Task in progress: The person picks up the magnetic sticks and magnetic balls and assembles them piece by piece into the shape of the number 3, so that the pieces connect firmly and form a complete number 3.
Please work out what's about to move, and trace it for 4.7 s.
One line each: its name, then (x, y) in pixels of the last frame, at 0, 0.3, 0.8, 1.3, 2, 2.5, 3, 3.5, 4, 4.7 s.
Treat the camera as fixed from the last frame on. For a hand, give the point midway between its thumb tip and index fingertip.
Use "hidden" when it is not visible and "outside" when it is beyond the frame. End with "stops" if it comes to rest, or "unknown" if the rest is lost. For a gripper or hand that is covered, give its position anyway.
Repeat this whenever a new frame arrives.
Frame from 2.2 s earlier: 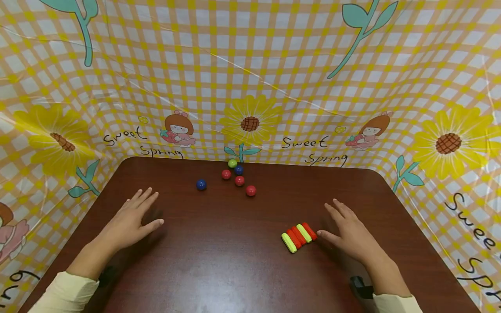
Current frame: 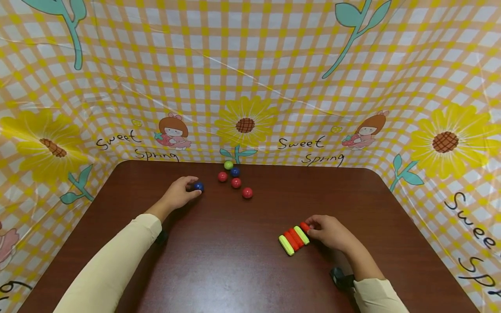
blue magnetic ball: (199, 187) (199, 188) (200, 188) (199, 196) (200, 213) (211, 227) (217, 246) (221, 257) stops
red magnetic stick: (306, 229) (306, 229) (306, 229) (306, 224) (289, 227) (266, 242) (249, 250) (243, 257) stops
left hand: (214, 184) (215, 184) (216, 186) (216, 195) (219, 213) (230, 226) (236, 246) (240, 257) stops
right hand: (318, 229) (319, 230) (319, 228) (316, 223) (299, 227) (277, 242) (261, 250) (253, 258) (252, 256) (265, 205)

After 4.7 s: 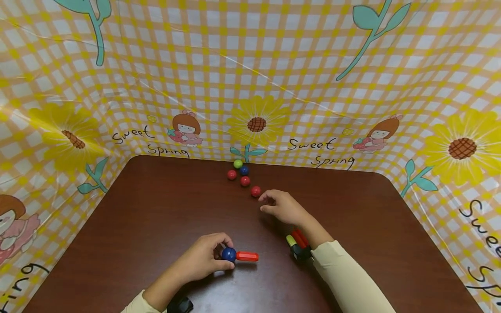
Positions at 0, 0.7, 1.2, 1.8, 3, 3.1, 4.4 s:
red magnetic ball: (256, 191) (255, 191) (255, 191) (255, 195) (266, 224) (267, 230) (264, 256)
right hand: (274, 205) (267, 189) (265, 192) (265, 194) (276, 222) (277, 228) (275, 256)

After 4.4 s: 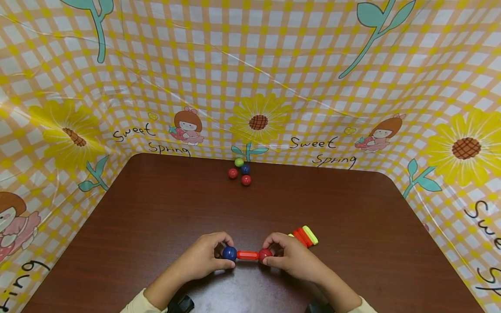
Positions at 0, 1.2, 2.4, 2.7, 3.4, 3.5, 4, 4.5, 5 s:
yellow-green magnetic stick: (292, 237) (292, 240) (289, 245) (288, 245) (281, 238) (280, 236) (268, 238) (261, 240) (261, 241)
right hand: (276, 255) (302, 241) (301, 246) (301, 246) (293, 237) (291, 235) (280, 235) (275, 236) (274, 238)

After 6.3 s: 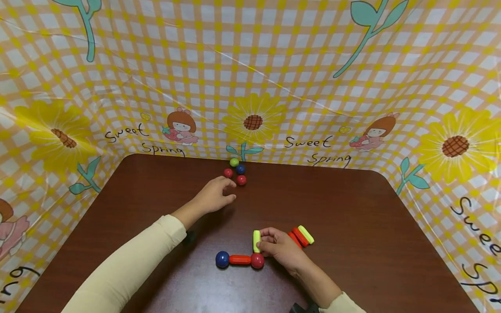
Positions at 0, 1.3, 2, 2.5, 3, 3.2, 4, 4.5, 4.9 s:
red magnetic ball: (241, 180) (248, 187) (252, 200) (256, 210) (255, 220) (257, 223) stops
left hand: (249, 192) (265, 188) (270, 200) (272, 209) (271, 219) (273, 221) (262, 217) (248, 246) (242, 260)

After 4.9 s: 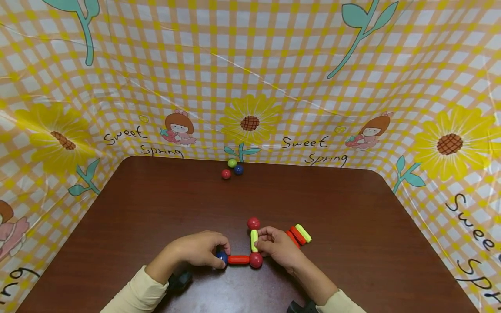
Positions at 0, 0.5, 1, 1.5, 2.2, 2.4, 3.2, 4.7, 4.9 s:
red magnetic stick: (293, 238) (293, 238) (293, 238) (291, 240) (286, 243) (286, 243) (280, 230) (239, 221) (239, 222)
right hand: (268, 238) (268, 238) (290, 224) (301, 231) (296, 238) (296, 240) (292, 230) (250, 221) (250, 221)

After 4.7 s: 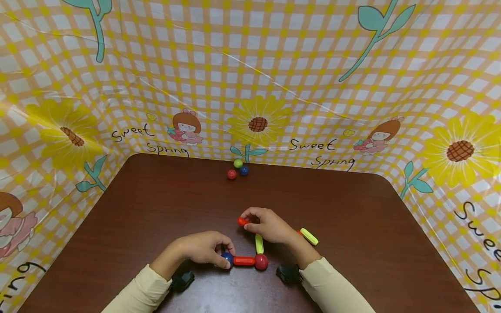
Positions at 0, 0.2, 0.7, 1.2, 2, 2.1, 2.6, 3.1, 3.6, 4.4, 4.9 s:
red magnetic ball: (231, 174) (231, 174) (231, 174) (231, 174) (231, 174) (232, 174) (233, 174) (231, 177) (230, 182) (227, 210) (226, 222)
left hand: (244, 261) (245, 261) (245, 261) (245, 258) (247, 183) (249, 178) (250, 174) (247, 177) (246, 182) (243, 210) (241, 222)

